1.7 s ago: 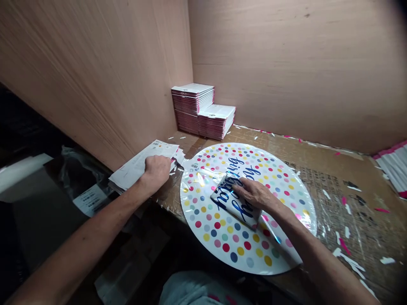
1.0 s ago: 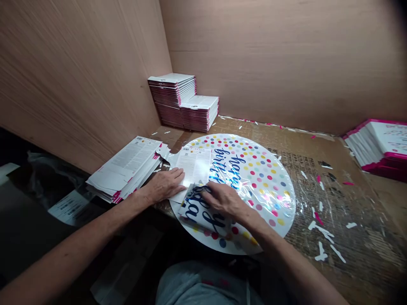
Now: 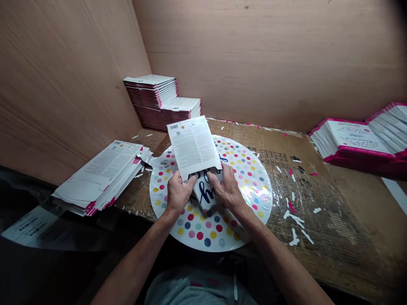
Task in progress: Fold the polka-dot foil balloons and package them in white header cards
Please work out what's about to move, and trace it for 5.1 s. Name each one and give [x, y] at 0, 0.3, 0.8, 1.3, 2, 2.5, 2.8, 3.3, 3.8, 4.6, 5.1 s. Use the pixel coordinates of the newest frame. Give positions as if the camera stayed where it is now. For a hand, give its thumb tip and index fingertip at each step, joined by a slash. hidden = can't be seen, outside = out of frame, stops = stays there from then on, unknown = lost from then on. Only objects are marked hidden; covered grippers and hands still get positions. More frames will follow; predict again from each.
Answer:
polka-dot foil birthday balloon: [207, 190] [210, 202] hidden hidden hidden hidden hidden hidden hidden hidden hidden
white header card sleeve: [194, 147] [199, 154] [204, 166] [218, 186] [232, 204] [238, 209] [237, 210] [241, 210] [240, 203] [239, 198] [237, 194]
left hand: [197, 174]/[190, 169] [194, 177]/[204, 178] [190, 174]/[218, 170] [200, 179]/[197, 190] [232, 205]/[232, 191] [236, 209]/[235, 194] [237, 210]/[235, 195] [240, 209]/[238, 193] [233, 233]/[226, 231] [229, 219]/[224, 214] [230, 216]/[218, 203]
right hand: [211, 178]/[218, 167] [219, 214]/[207, 196] [204, 200]/[192, 186] [221, 232]/[207, 212] [236, 228]/[235, 228] [242, 236]/[239, 231] [234, 232]/[237, 233] [266, 285]/[265, 252] [255, 237]/[252, 237] [243, 221]/[250, 207] [248, 208]/[248, 201]

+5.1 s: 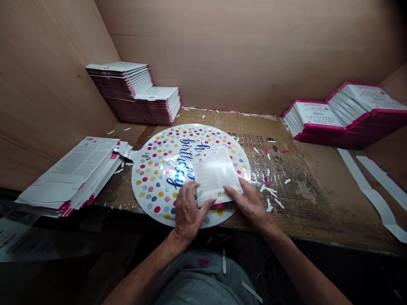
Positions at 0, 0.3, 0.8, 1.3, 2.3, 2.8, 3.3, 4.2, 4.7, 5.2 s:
white header card sleeve: [216, 176] [196, 158] [179, 149] [185, 150] [196, 147] [156, 105] [113, 67] [117, 66] stops
polka-dot foil birthday balloon: [191, 175] [191, 175] [191, 175] [191, 175] [191, 175] [191, 175] [191, 175] [194, 177] [194, 178] [200, 176]
left hand: [211, 197]/[199, 187] [191, 172]/[190, 170] [173, 157]/[175, 158] [177, 159]/[181, 163] [185, 164]/[186, 176] [141, 101]/[145, 115] [97, 73]/[99, 81] [126, 165]/[132, 168] [135, 170]/[129, 167] unknown
right hand: [225, 187]/[227, 182] [203, 173]/[213, 161] [178, 166]/[183, 168] [194, 181]/[206, 188] [195, 167]/[197, 176] [193, 164]/[194, 173] unknown

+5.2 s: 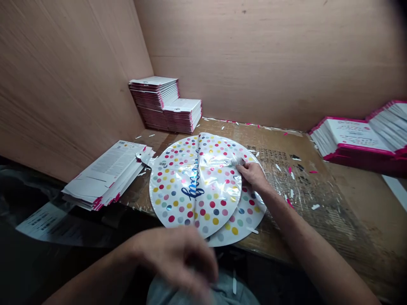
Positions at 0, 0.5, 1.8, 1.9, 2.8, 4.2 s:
polka-dot foil birthday balloon: [221, 189] [221, 186] [234, 153] [234, 154] [230, 165] [202, 182]

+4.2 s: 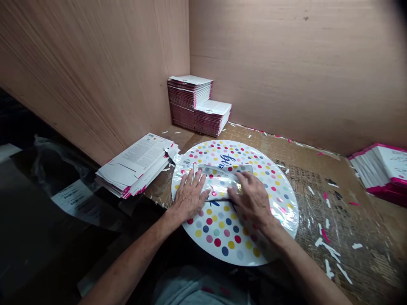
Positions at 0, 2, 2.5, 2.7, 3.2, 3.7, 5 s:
polka-dot foil birthday balloon: [219, 185] [221, 181] [236, 202] [238, 204] [255, 217] [223, 211] [239, 199]
white header card sleeve: [135, 160] [135, 160] [134, 161] [155, 164] [200, 170] [202, 171] [228, 162]
left hand: [208, 191]/[207, 176] [211, 172]/[203, 164] [159, 165]/[154, 163] unknown
right hand: [229, 185]/[230, 180] [216, 168]/[218, 165] [232, 186]/[237, 193] [237, 188]/[242, 195] [256, 199]/[255, 204] [219, 193]/[225, 197] [236, 216]/[242, 192]

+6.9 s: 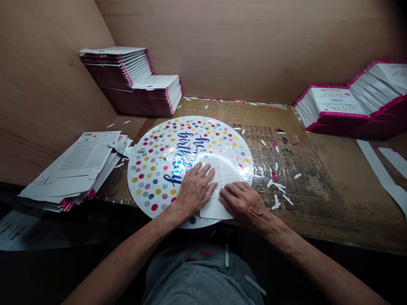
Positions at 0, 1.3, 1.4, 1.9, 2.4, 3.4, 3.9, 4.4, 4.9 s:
white header card sleeve: [218, 180] [221, 186] [221, 185] [224, 187] [219, 183] [196, 152] [180, 129] [113, 53] [113, 53]
polka-dot foil birthday balloon: [190, 169] [190, 169] [190, 169] [190, 169] [190, 169] [190, 169] [190, 169] [190, 169] [201, 172]
left hand: [215, 183]/[215, 172] [214, 188]/[216, 178] [215, 188]/[216, 178] [216, 187]/[218, 177] [219, 237]/[216, 212] [193, 170]/[191, 168] [144, 126]/[148, 137] [142, 131]/[136, 127] [169, 179]/[154, 167]
right hand: [221, 197]/[222, 198] [215, 206]/[215, 208] [215, 206]/[215, 206] [246, 241]/[258, 243] [233, 222]/[227, 217] [197, 179]/[201, 181] [178, 175]/[174, 181] [171, 173]/[168, 176] [211, 148]/[216, 143]

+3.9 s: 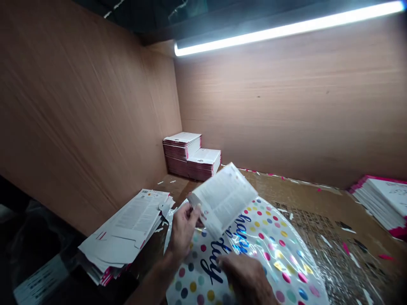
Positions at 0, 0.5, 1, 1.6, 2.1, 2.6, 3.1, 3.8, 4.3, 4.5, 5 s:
white header card sleeve: [223, 199] [184, 136] stops
polka-dot foil birthday balloon: [244, 258] [244, 258] [258, 274] [259, 271] [263, 274] [267, 284] [269, 279] [251, 264] [255, 274] [264, 275] [267, 277]
left hand: [203, 204]/[201, 212] [194, 200]/[188, 194] [209, 264]/[195, 241] [184, 258]/[185, 248] [198, 218]/[196, 220] unknown
right hand: [224, 267]/[218, 274] [217, 262]/[211, 261] [258, 230]/[261, 223] [192, 229]/[190, 228] [201, 217]/[206, 228] [195, 227]/[205, 229] [207, 220]/[212, 232] [258, 219]/[264, 235] [259, 233]/[265, 247] [288, 246]/[291, 252] [256, 250]/[253, 230]

